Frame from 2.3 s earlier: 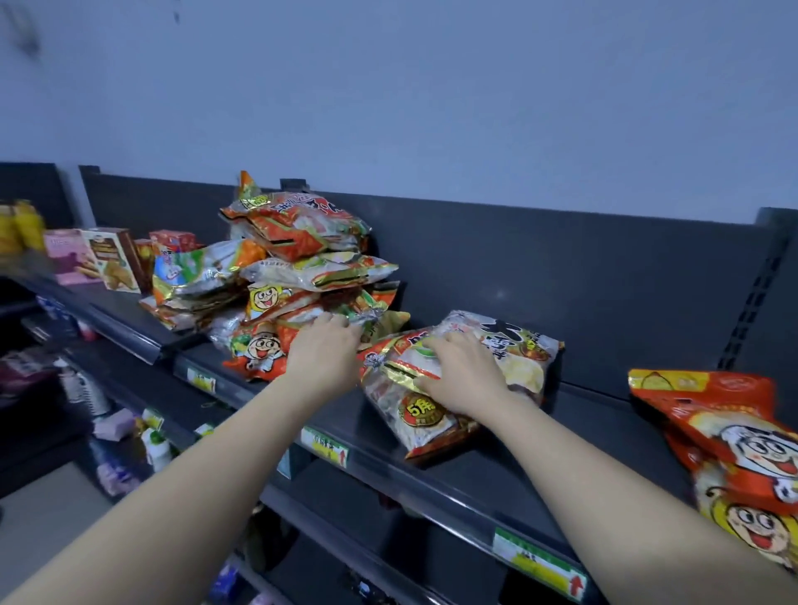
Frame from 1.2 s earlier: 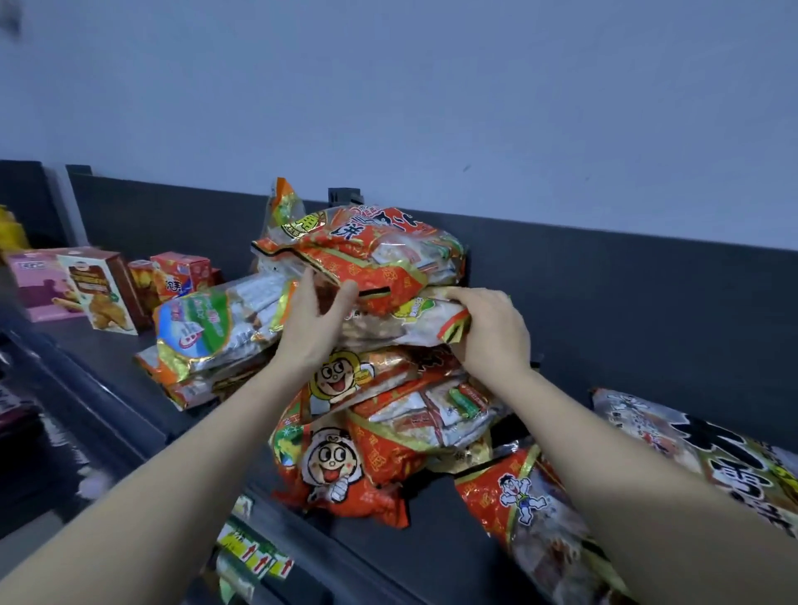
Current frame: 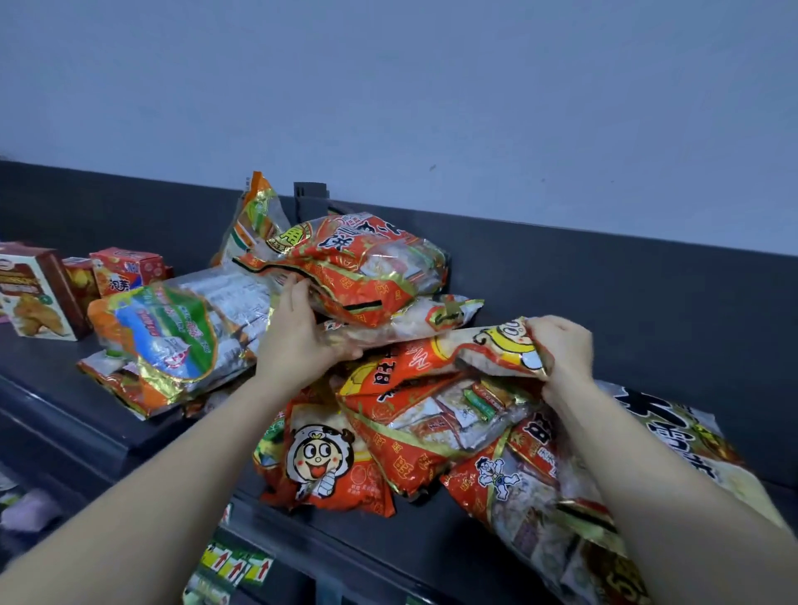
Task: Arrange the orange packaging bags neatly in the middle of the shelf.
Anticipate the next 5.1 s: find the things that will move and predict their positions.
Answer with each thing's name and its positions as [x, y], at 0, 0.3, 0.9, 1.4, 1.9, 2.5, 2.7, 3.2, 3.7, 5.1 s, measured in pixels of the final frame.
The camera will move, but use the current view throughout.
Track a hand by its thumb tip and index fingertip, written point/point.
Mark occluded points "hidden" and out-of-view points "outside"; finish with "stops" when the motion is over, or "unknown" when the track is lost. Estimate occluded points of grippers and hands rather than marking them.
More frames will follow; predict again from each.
red and yellow snack bag with bee cartoon: [449, 354] [458, 371] [562, 347] [650, 365] [747, 406] outside outside outside outside outside
transparent large rice cracker bag: [667, 455] [667, 455] [667, 455] [667, 455] [667, 455] [667, 455] [667, 455] [667, 455] [667, 455] [639, 458]
red snow cracker bag: [355, 266] [365, 270] [395, 287] [408, 297] stops
transparent large rice cracker bag: [405, 321] [414, 330] [425, 367] [389, 368] stops
left hand: [365, 349]/[307, 277] [376, 364]/[322, 291] [427, 381]/[362, 322] [457, 357]/[393, 311] [660, 386]/[659, 448] outside outside outside outside [613, 456]/[573, 488]
right hand: [525, 326]/[523, 337] [483, 351]/[498, 340] [621, 301]/[619, 295] [732, 327]/[723, 324] outside outside outside outside outside [668, 510]/[697, 492]

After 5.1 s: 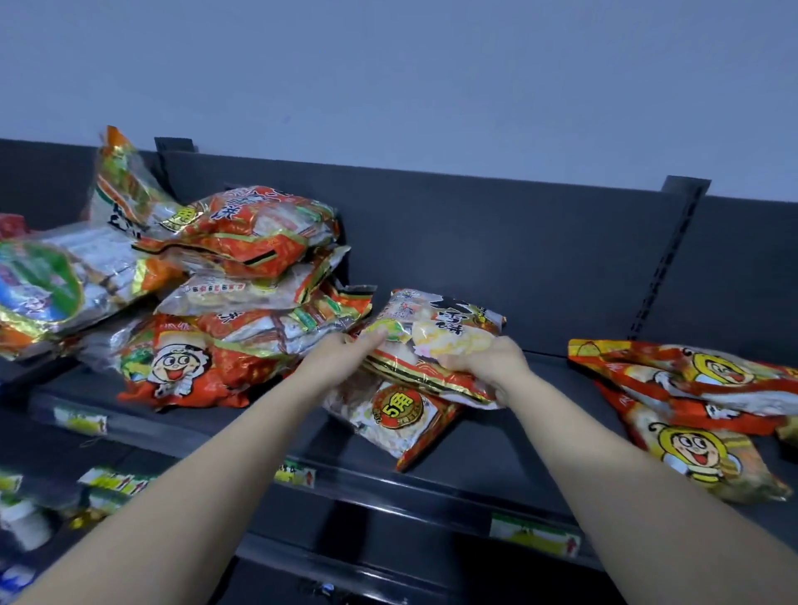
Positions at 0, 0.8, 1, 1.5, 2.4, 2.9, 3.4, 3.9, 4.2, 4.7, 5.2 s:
transparent large rice cracker bag: [434, 339] [395, 278] [393, 316] [429, 327] stops
orange-edged senbei bag: [69, 284] [69, 284] [69, 284] outside outside [47, 106] [49, 77] [9, 56] [39, 21] [219, 44] [442, 81]
orange-edged senbei bag: [125, 193] [125, 193] [125, 193] [125, 193] [125, 193] [152, 218] [189, 226] [171, 200] [138, 103] [301, 132] [478, 222]
left hand: [387, 328]/[368, 357] [353, 312]/[339, 304] [310, 332]/[299, 327] [117, 271]/[118, 254] outside [76, 191]/[46, 154] [144, 211]/[109, 156] [83, 163]/[84, 166] [33, 78]/[27, 87] [204, 111]/[190, 134] [392, 184]/[387, 180]
right hand: [426, 360]/[466, 355] [413, 301]/[453, 268] [412, 331]/[438, 314] [242, 260]/[257, 233] [77, 227]/[36, 170] [143, 148]/[148, 134] [157, 132]/[157, 117] [146, 113]/[138, 97] [183, 84]/[184, 70] [377, 130]/[385, 115] [568, 159]/[608, 167]

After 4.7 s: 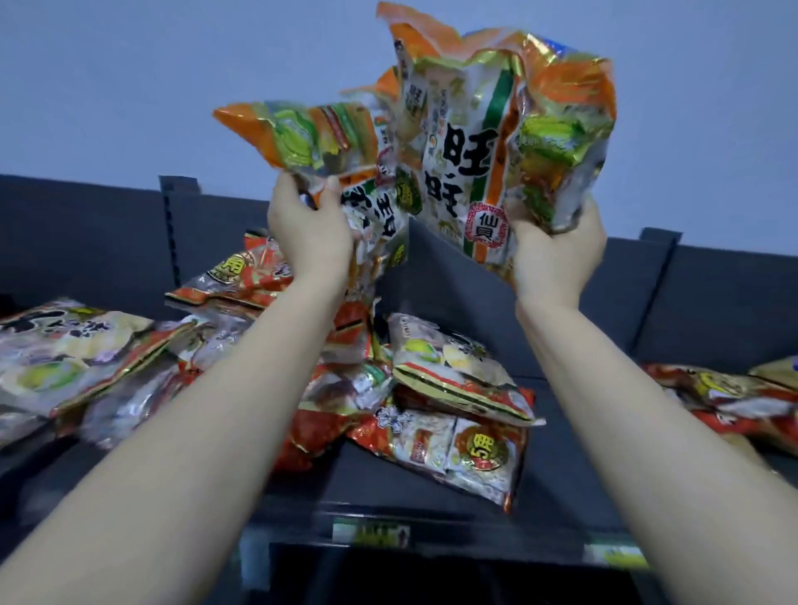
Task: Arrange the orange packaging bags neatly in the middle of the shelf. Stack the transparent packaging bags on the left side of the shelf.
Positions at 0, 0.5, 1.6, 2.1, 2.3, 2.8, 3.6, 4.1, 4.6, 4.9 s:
orange-edged senbei bag: [496, 143] [749, 202] [672, 468] [672, 468] [672, 468] [672, 468] hidden hidden hidden hidden
orange-edged senbei bag: [343, 181] [495, 264] [551, 374] [566, 371] stops
red snow cracker bag: [249, 281] [249, 281] [249, 281] [249, 281] [249, 281] [268, 287] [208, 296] [124, 357] stops
transparent large rice cracker bag: [87, 353] [87, 353] [87, 353] [87, 353] [87, 353] [87, 353] [1, 335] [118, 237] [102, 286] [104, 289]
transparent large rice cracker bag: outside outside outside outside outside outside outside outside outside [5, 369]
left hand: [329, 172]/[316, 193] [496, 242]/[481, 237] [573, 439]/[543, 354] [472, 366]/[460, 343] [391, 351]/[385, 332] [199, 318]/[196, 282] [73, 341]/[37, 342] [62, 260]/[65, 265] outside outside
right hand: [515, 201]/[539, 192] [704, 237]/[746, 246] [646, 392]/[629, 432] [522, 387]/[529, 385] [456, 370]/[456, 361] [288, 322]/[303, 249] [250, 315]/[245, 275] [173, 233]/[200, 265] [171, 288]/[185, 275] [172, 288]/[186, 277]

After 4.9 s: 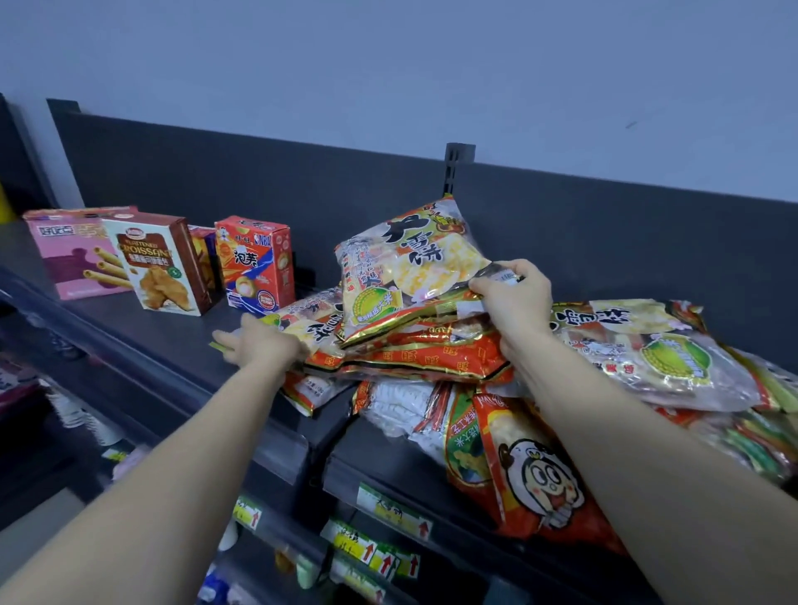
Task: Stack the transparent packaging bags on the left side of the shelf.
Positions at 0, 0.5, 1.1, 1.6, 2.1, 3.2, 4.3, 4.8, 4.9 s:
red snow cracker bag: [418, 353] [418, 353] [418, 353] [418, 353] [418, 353] [408, 373] [407, 281] [455, 295] [469, 291]
transparent large rice cracker bag: [409, 272] [411, 276] [487, 273] [479, 329] [488, 333] [404, 342] [402, 373] stops
transparent large rice cracker bag: [305, 327] [294, 303] [395, 176] [445, 248] [459, 254] [441, 268] [283, 352] stops
transparent large rice cracker bag: [642, 355] [642, 355] [642, 355] [642, 355] [642, 355] [642, 355] [642, 355] [674, 359] [695, 367]
left hand: [305, 346]/[249, 327] [298, 335]/[289, 325] [350, 215]/[321, 207] [399, 265]/[352, 236] [410, 262]/[357, 251] [354, 311]/[351, 335] [311, 245]/[312, 242] [402, 264]/[364, 222] [420, 283]/[384, 237]
right hand: [471, 278]/[486, 266] [469, 282]/[488, 270] [530, 268]/[539, 272] [575, 341]/[576, 317] [596, 328]/[581, 311] [453, 357]/[507, 253] [434, 395]/[431, 364] [589, 356]/[569, 336] [600, 339]/[587, 337]

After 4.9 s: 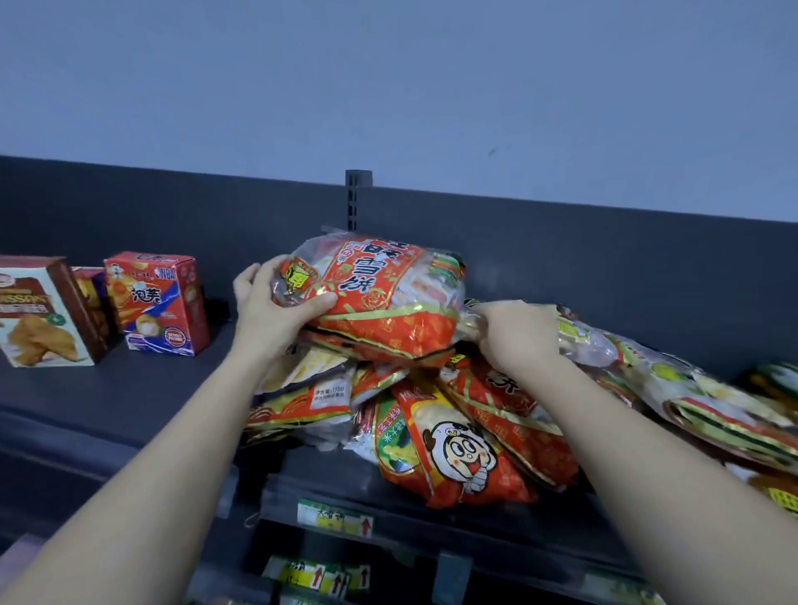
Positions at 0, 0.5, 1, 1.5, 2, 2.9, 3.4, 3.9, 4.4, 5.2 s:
red snow cracker bag: [377, 297] [392, 317] [358, 339] [368, 327] [410, 277] [490, 322] stops
transparent large rice cracker bag: [555, 334] [431, 193] [381, 288] [272, 281] [232, 312] [207, 320] stops
red snack bag with white cartoon face: [458, 449] [458, 449] [458, 449] [458, 449] [458, 449] [463, 470] [499, 435] [516, 406] [497, 373] [469, 322]
flat yellow snack pouch: hidden hidden hidden hidden [399, 346] hidden hidden hidden [416, 305] [346, 258]
left hand: [334, 296]/[295, 258] [350, 301]/[325, 280] [328, 275]/[314, 282] [196, 306]/[154, 265] [248, 310]/[189, 299] [371, 371]/[375, 370] [402, 392]/[401, 393] [396, 346]/[390, 330] [405, 270]/[397, 277] [266, 240]/[276, 244]
right hand: [490, 325]/[480, 326] [472, 208]/[466, 201] [362, 314]/[349, 281] [375, 390]/[413, 285] [482, 291]/[469, 285] [393, 456]/[426, 412] [480, 392]/[491, 396] [519, 381]/[510, 373] [522, 378]/[510, 346] [498, 357]/[496, 315]

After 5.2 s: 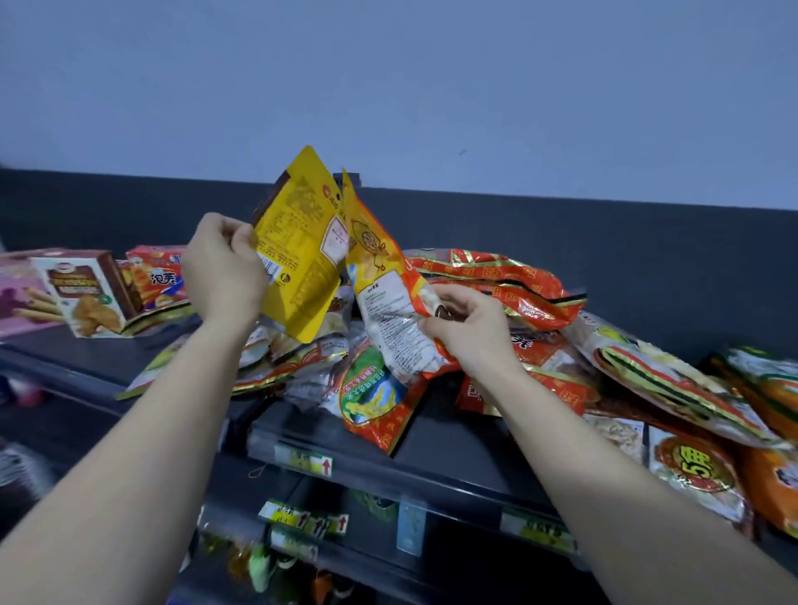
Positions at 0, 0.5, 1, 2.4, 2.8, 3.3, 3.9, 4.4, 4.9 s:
red snack bag with white cartoon face: [393, 293] [358, 296] [451, 327] outside outside outside outside outside hidden
flat yellow snack pouch: [299, 243] [269, 252] [362, 274] outside outside outside outside outside outside
left hand: [232, 228]/[243, 232] [195, 249]/[206, 251] [295, 267]/[303, 272] outside outside outside outside outside outside
right hand: [418, 322]/[418, 287] [390, 338]/[394, 300] [486, 352]/[470, 319] outside outside outside outside unknown

